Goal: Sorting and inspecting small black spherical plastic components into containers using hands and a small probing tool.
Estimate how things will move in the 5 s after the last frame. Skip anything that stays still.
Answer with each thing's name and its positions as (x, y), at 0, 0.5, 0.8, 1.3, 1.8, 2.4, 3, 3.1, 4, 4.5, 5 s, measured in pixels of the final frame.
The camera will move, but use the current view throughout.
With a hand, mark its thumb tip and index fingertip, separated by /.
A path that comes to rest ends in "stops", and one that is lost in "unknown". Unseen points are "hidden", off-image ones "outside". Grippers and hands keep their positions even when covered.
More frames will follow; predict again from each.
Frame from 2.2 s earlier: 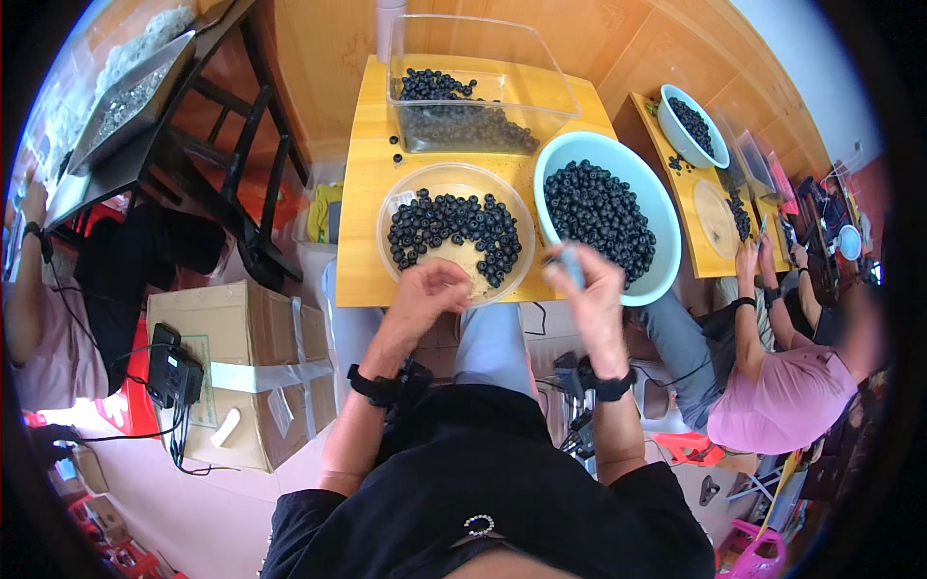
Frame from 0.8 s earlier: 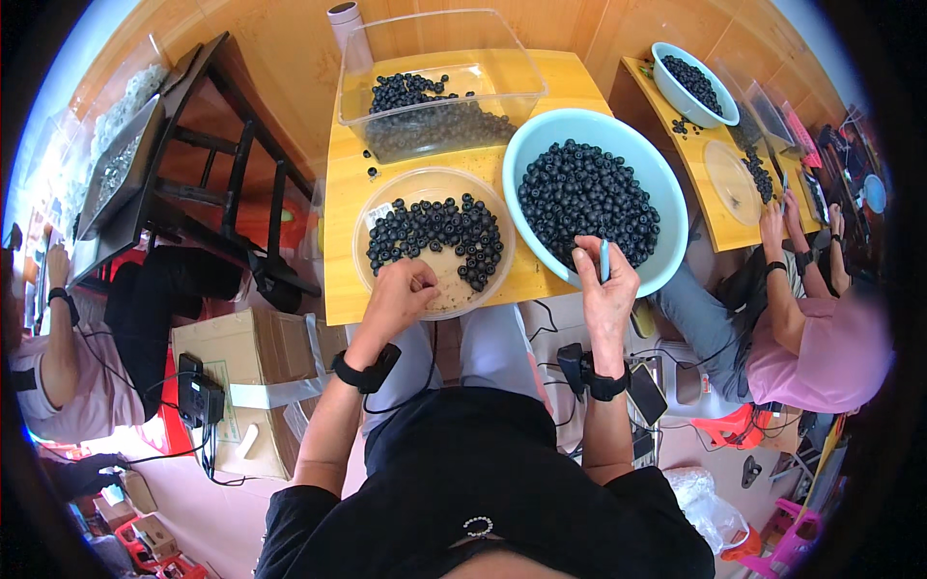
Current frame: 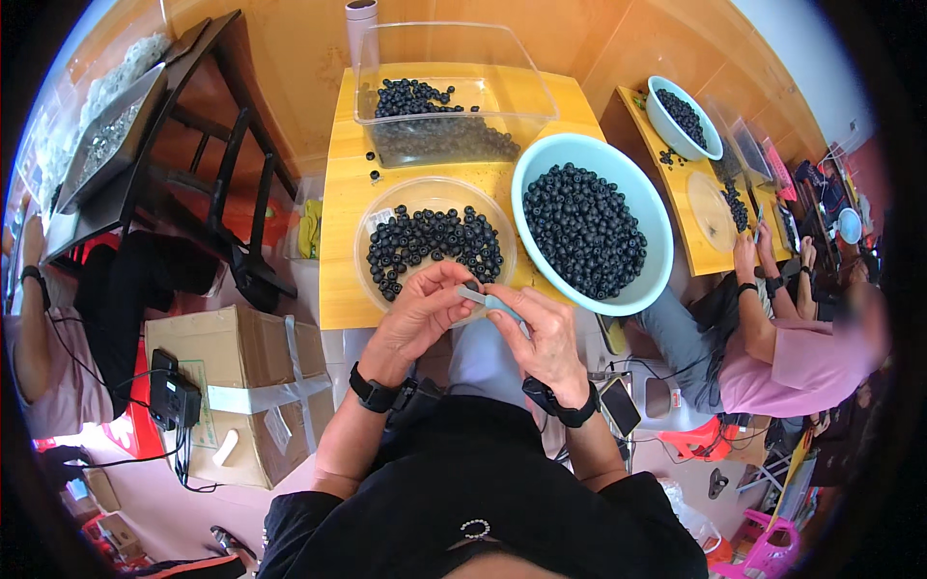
small knife with light blue handle: (492, 303) (481, 300) (487, 291) (502, 292) (498, 298) (597, 238) (589, 262) (589, 263) (474, 312) (504, 303) (506, 298)
black plastic bead: (471, 287) (459, 287) (452, 292) (458, 296) (471, 327) hidden hidden hidden hidden hidden hidden
black plastic bead: hidden hidden hidden hidden hidden hidden hidden hidden (445, 295) (485, 287) (477, 297)
left hand: (457, 289)/(465, 274) (445, 290)/(450, 278) (443, 297)/(444, 286) (447, 299)/(448, 288) (460, 325)/(458, 312) (399, 265)/(396, 255) (420, 272)/(416, 264) (422, 270)/(419, 265) (429, 296)/(441, 280) (468, 287)/(477, 275) (462, 298)/(468, 289)
right hand: (492, 314)/(494, 290) (481, 312)/(481, 289) (488, 296)/(490, 278) (484, 305)/(486, 281) (477, 318)/(473, 314) (580, 250)/(594, 221) (577, 268)/(584, 255) (577, 268)/(583, 256) (479, 322)/(479, 304) (505, 315)/(507, 294) (509, 305)/(509, 288)

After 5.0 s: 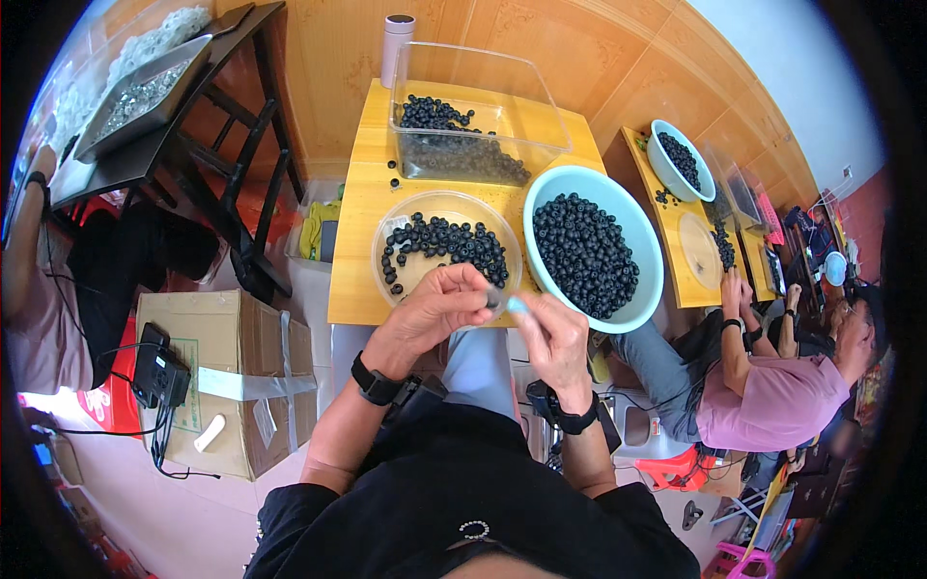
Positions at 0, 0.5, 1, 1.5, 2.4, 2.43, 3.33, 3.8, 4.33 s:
small knife with light blue handle: (516, 305) (531, 300) (516, 322) (538, 301) (579, 272) (579, 273) (493, 311) (491, 311) (531, 295)
black plastic bead: (492, 300) (487, 302) (490, 331) (517, 304) hidden hidden hidden hidden hidden
black plastic bead: hidden hidden hidden hidden (439, 269) (439, 269) (475, 296) (474, 298) (466, 313)
left hand: (479, 299)/(484, 292) (476, 299)/(481, 290) (482, 328)/(484, 313) (470, 303)/(469, 294) (444, 278)/(436, 268) (443, 278)/(436, 267) (462, 298)/(471, 284) (460, 300)/(466, 289) (455, 311)/(456, 302)
right hand: (518, 311)/(519, 296) (526, 305)/(528, 291) (493, 338)/(495, 325) (522, 311)/(527, 296) (566, 280)/(574, 270) (566, 280)/(573, 270) (495, 323)/(497, 301) (495, 323)/(497, 302) (531, 301)/(531, 286)

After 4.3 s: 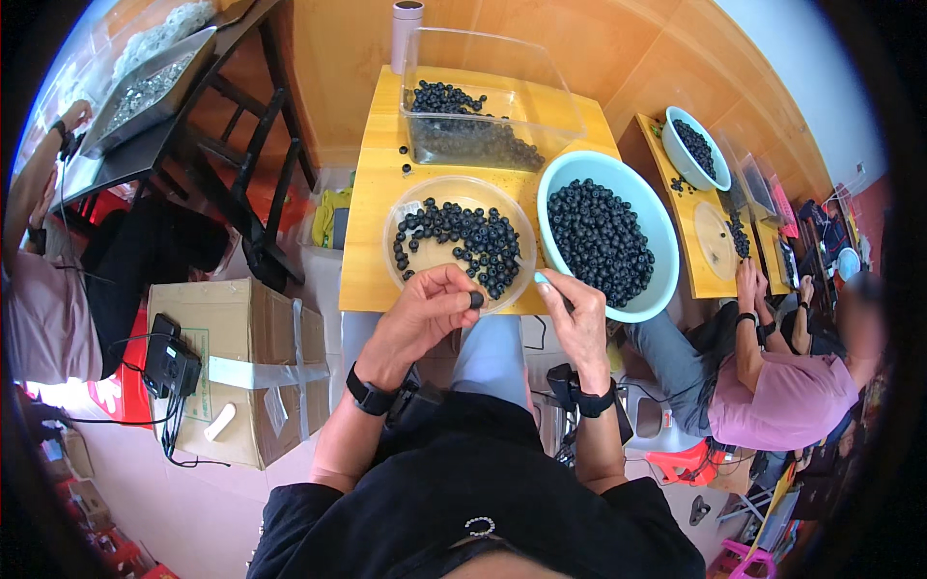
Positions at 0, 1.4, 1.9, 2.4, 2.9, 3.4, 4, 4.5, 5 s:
small knife with light blue handle: (542, 281) (604, 267) (596, 262) (520, 293) (519, 296) (517, 296) (536, 292) (532, 290) (517, 296)
black plastic bead: hidden hidden (475, 264) (499, 275) (499, 279) (497, 280) (491, 288) (500, 301) (501, 298)
left hand: (464, 298)/(465, 289) (444, 279)/(440, 269) (472, 273)/(475, 257) (485, 282)/(494, 262) (484, 282)/(488, 268) (482, 284)/(487, 274) (480, 291)/(482, 278) (489, 302)/(489, 288) (489, 294)/(490, 282)
right hand: (542, 287)/(542, 272) (585, 269)/(595, 250) (589, 266)/(589, 255) (524, 306)/(522, 282) (521, 308)/(519, 284) (518, 306)/(517, 282) (533, 299)/(531, 280) (507, 300)/(509, 293) (501, 312)/(505, 290)

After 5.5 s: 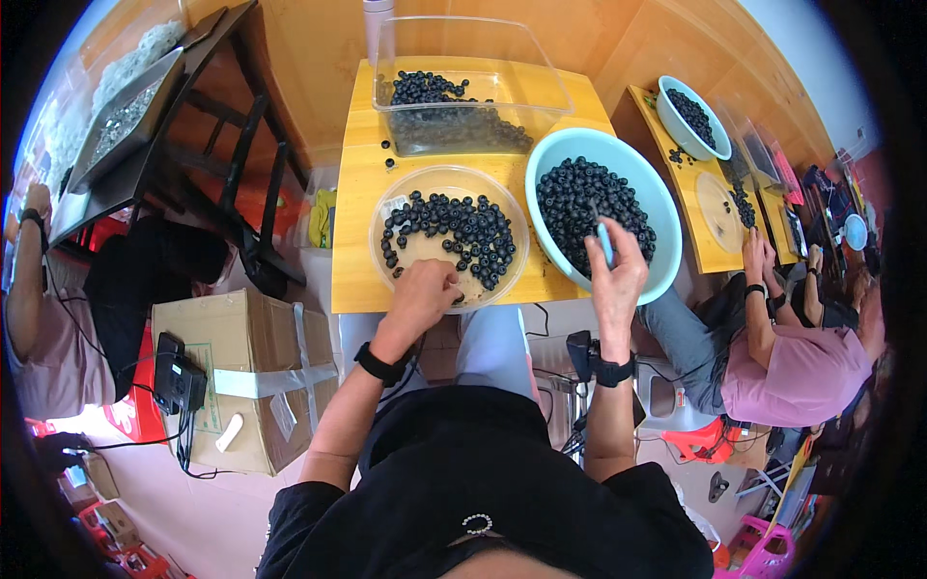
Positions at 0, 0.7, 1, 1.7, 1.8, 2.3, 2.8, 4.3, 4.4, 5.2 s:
small knife with light blue handle: (603, 236) (603, 245) (577, 257) (498, 290) (498, 290) (502, 278) (512, 279) (608, 247) (608, 248) (502, 294)
black plastic bead: hidden hidden (465, 270) (477, 277) (477, 277) (467, 285) (473, 287) hidden hidden hidden
left hand: (453, 290)/(450, 282) (463, 289)/(456, 281) (458, 270)/(462, 262) (463, 279)/(468, 266) (463, 279)/(466, 267) (457, 286)/(457, 280) (462, 286)/(459, 275) (439, 278)/(440, 265) (440, 279)/(441, 266) (465, 282)/(470, 263)
right hand: (592, 242)/(604, 222) (591, 252)/(598, 241) (569, 266)/(573, 250) (499, 303)/(500, 279) (499, 303)/(500, 279) (506, 287)/(506, 271) (500, 293)/(503, 269) (581, 248)/(581, 237) (581, 248)/(582, 237) (501, 305)/(503, 280)

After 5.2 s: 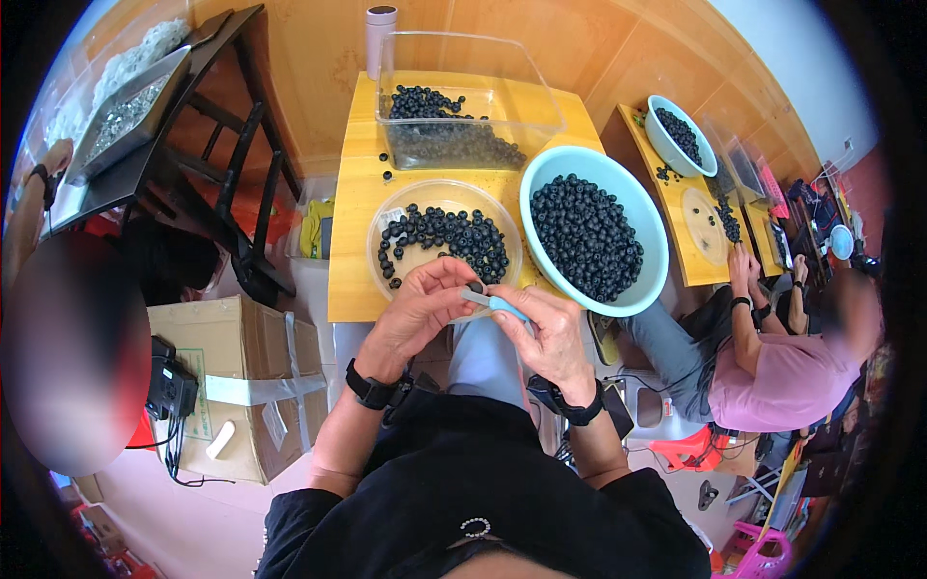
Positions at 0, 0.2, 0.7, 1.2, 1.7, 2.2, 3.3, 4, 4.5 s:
small knife with light blue handle: (498, 304) (498, 302) (521, 276) (520, 297) (498, 310) (630, 224) (608, 265) (504, 295) (495, 303)
black plastic bead: (475, 287) (476, 288) (473, 316) (473, 299) (473, 318) hidden hidden hidden hidden
left hand: (463, 292)/(468, 274) (464, 293)/(468, 277) (462, 311)/(465, 300) (463, 302)/(465, 286) (467, 322)/(464, 302) (446, 299)/(446, 287) (427, 306)/(428, 298) (453, 287)/(460, 273) (460, 287)/(470, 274)
right hand: (497, 315)/(499, 291) (496, 316)/(498, 291) (517, 288)/(518, 275) (501, 311)/(505, 285) (477, 320)/(478, 314) (599, 228)/(604, 210) (581, 264)/(578, 256) (509, 307)/(507, 282) (496, 317)/(498, 291)

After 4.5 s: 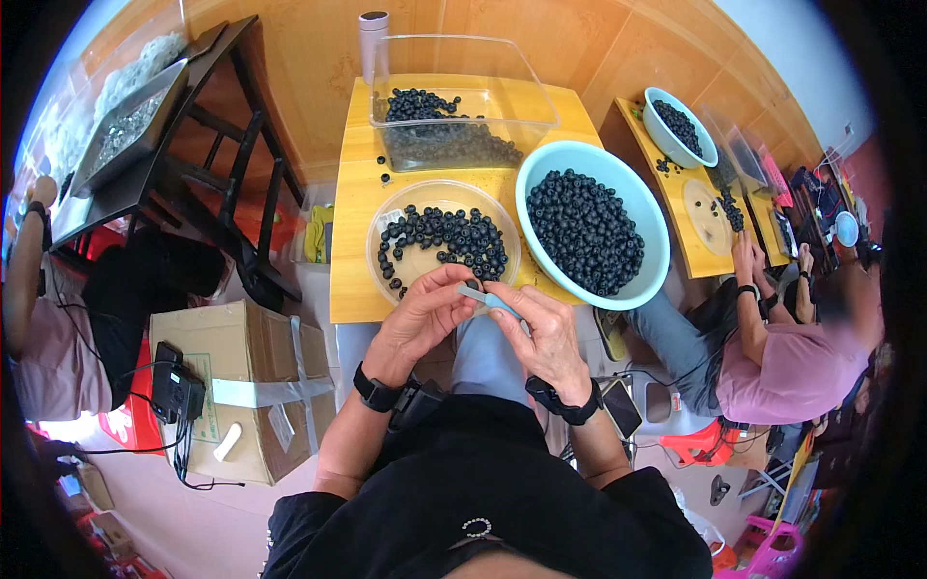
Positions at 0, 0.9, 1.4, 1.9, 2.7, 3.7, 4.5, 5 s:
small knife with light blue handle: (492, 300) (521, 287) (500, 294) (585, 252) (532, 304) (514, 288) (543, 302) (695, 458)
black plastic bead: (472, 285) (468, 294) (479, 325) hidden hidden hidden hidden hidden
left hand: (457, 284)/(467, 271) (453, 291)/(461, 278) (472, 323)/(473, 303) (446, 290)/(447, 282) (382, 269)/(378, 265) (375, 280)/(368, 249) (452, 287)/(449, 277) (446, 286)/(443, 277)
right hand: (494, 313)/(495, 288) (517, 295)/(517, 274) (480, 324)/(477, 312) (554, 263)/(557, 246) (519, 304)/(524, 294) (500, 297)/(503, 268) (521, 305)/(520, 286) unknown

